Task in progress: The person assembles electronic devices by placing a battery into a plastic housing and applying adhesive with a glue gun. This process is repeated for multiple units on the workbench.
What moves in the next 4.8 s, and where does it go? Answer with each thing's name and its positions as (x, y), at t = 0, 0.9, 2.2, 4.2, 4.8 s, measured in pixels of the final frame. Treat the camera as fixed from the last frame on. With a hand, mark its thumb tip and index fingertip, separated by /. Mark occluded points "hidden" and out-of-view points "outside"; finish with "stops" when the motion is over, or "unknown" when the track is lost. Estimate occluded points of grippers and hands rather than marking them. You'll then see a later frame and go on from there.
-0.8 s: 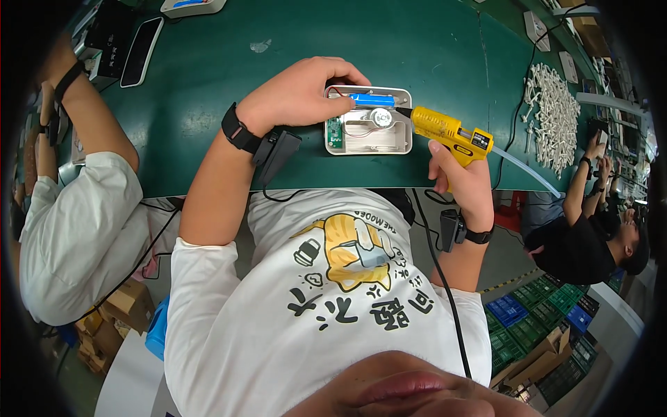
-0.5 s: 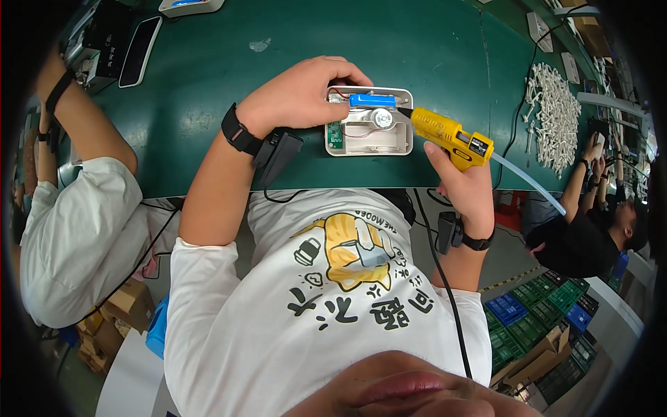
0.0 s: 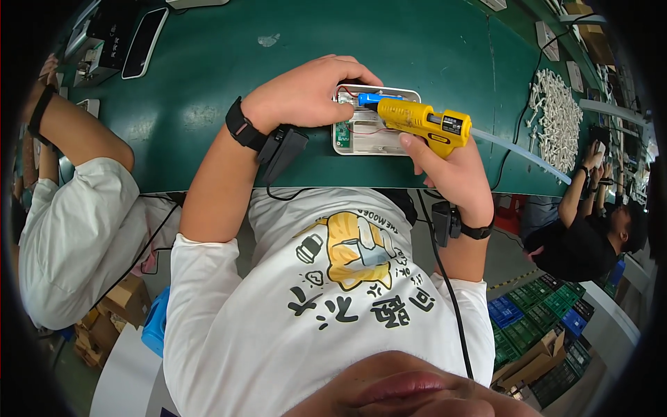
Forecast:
yellow hot glue gun: (422, 121) (482, 132) (495, 141) (410, 91) (452, 108)
white plastic housing with electronics: (375, 123) (356, 91) outside stops
white plastic housing with electronics: (198, 2) (198, 2) (302, 15) (364, 98) (364, 98)
blue cylindrical battery: outside outside outside (379, 14) (399, 51)
left hand: (348, 105)/(375, 86) (325, 65)/(335, 64) (263, 9)/(260, 10) (374, 39)/(360, 27) (384, 58)/(378, 50)
right hand: (404, 140)/(405, 133) (463, 139)/(452, 138) (485, 152)/(476, 145) (390, 107)/(391, 98) (431, 115)/(429, 117)

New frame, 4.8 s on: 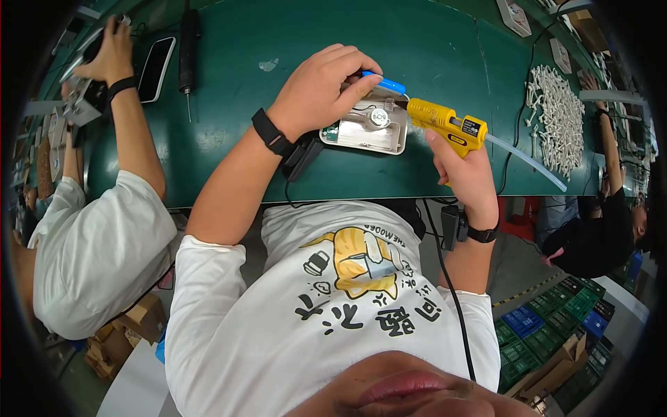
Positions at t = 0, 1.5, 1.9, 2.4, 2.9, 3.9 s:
yellow hot glue gun: (446, 122) (447, 131) (443, 133) (437, 127) (409, 119) (470, 134)
white plastic housing with electronics: (367, 123) (366, 121) (360, 121) (356, 119) (359, 123) outside
blue cylindrical battery: (384, 82) (379, 105) (368, 102) (360, 97) (360, 99) outside
left hand: (377, 83)/(371, 75) (368, 102)/(373, 93) (357, 96)/(371, 91) (341, 96)/(367, 86) (341, 108)/(371, 91) (287, 29)/(290, 4)
right hand: (427, 132)/(427, 133) (427, 143)/(430, 136) (423, 145)/(424, 143) (411, 147)/(415, 136) (387, 137)/(393, 128) (461, 149)/(452, 145)

